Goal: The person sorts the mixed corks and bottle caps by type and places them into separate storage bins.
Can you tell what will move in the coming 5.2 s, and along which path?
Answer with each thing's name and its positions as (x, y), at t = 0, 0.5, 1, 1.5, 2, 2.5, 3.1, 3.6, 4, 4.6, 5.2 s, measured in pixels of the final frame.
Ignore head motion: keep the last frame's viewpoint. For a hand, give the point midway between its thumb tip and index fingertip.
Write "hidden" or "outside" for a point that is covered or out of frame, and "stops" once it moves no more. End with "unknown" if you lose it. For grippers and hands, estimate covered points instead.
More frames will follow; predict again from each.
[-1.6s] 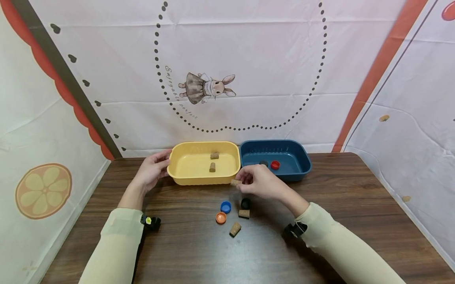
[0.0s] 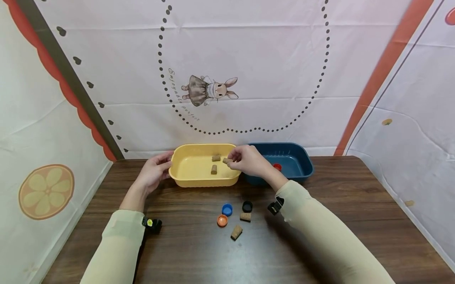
brown cork: (227, 161) (224, 158) (232, 171) stops
right hand: (225, 163) (222, 161) (221, 161) (223, 160) (229, 169) (242, 187) (249, 201) (247, 204) stops

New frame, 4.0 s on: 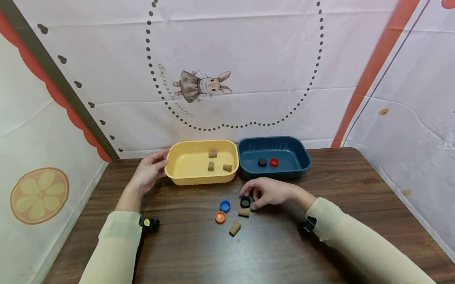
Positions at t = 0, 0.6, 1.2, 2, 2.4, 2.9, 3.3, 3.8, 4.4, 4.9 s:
black bottle cap: (245, 202) (245, 202) (246, 202) (248, 197) (250, 191) (255, 179) (260, 169) (268, 161) (277, 154) (283, 150)
right hand: (244, 203) (243, 205) (244, 204) (246, 198) (247, 193) (252, 181) (258, 171) (266, 163) (275, 155) (280, 149)

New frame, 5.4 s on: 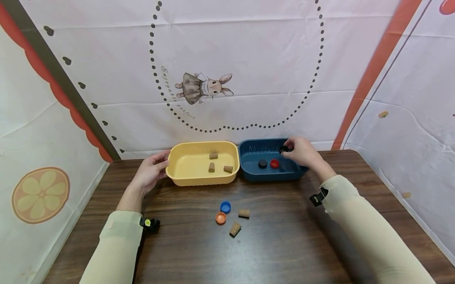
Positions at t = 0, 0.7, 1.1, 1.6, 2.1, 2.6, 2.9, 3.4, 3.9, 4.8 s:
black bottle cap: (284, 149) (282, 159) stops
right hand: (281, 150) (280, 152) (272, 165) (257, 186) (248, 205) (245, 211) (243, 214) (242, 215) (243, 215) (244, 210)

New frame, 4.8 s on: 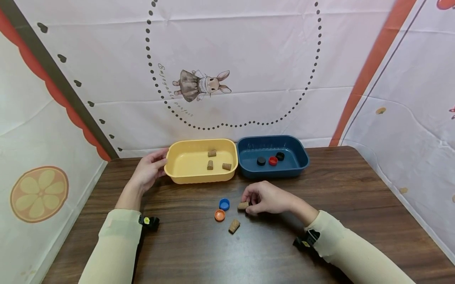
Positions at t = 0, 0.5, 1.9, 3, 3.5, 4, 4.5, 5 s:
brown cork: (243, 206) (245, 201) (252, 180) (232, 156) (226, 149) (227, 155) stops
right hand: (243, 207) (245, 203) (250, 183) (231, 158) (224, 151) (224, 148) (226, 151) (230, 159)

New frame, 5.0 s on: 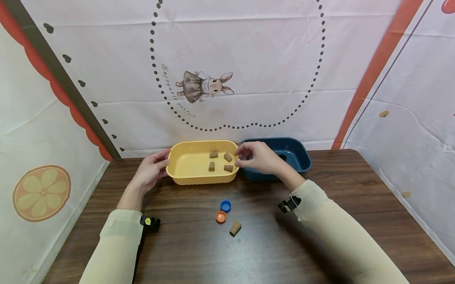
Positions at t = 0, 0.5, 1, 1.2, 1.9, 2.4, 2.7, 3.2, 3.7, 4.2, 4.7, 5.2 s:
brown cork: (235, 228) (235, 228) (235, 228) (235, 228) (235, 228) (235, 228) (235, 228) (235, 227) (235, 226) (237, 218) (238, 209) (238, 199)
right hand: (232, 160) (235, 179) (236, 199) (236, 207) (235, 219) (234, 224) (233, 226) (234, 227) (234, 225) (237, 218) (237, 210) (238, 201)

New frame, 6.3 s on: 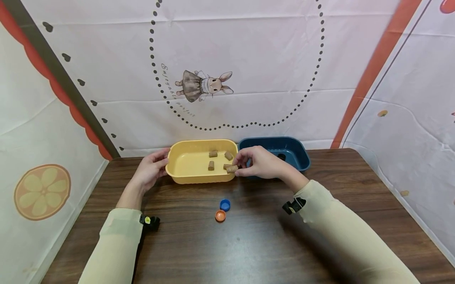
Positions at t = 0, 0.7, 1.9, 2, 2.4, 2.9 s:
brown cork: (232, 169) (223, 153) (224, 161) stops
right hand: (232, 170) (222, 155) (220, 154) (220, 156) (221, 163) (221, 181)

